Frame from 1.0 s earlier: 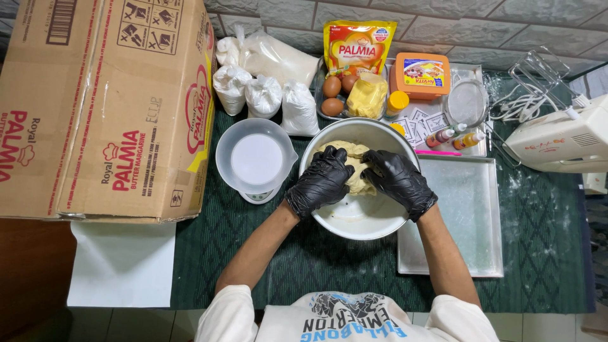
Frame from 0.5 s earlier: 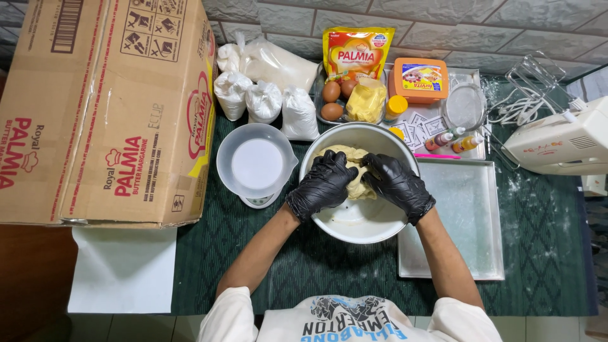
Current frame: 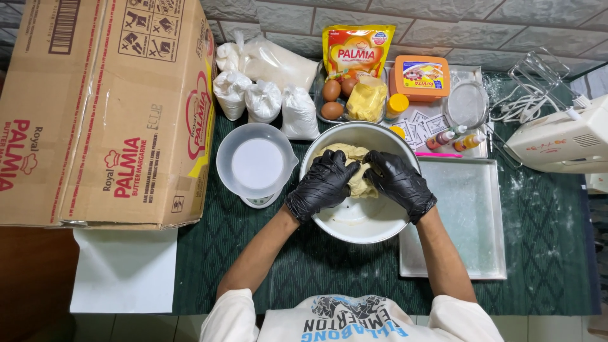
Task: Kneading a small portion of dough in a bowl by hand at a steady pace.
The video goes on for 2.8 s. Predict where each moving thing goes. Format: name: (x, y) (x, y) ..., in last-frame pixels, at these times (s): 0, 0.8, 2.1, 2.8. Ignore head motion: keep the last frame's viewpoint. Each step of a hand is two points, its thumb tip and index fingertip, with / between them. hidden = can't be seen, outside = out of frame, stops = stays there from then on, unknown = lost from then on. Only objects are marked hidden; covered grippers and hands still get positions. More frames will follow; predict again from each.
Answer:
left hand: (349, 191)/(358, 166) (347, 197)/(353, 180) (350, 176)/(350, 154) (346, 167)/(352, 156)
right hand: (367, 172)/(366, 155) (361, 173)/(365, 164) (365, 169)/(367, 156) (358, 204)/(364, 156)

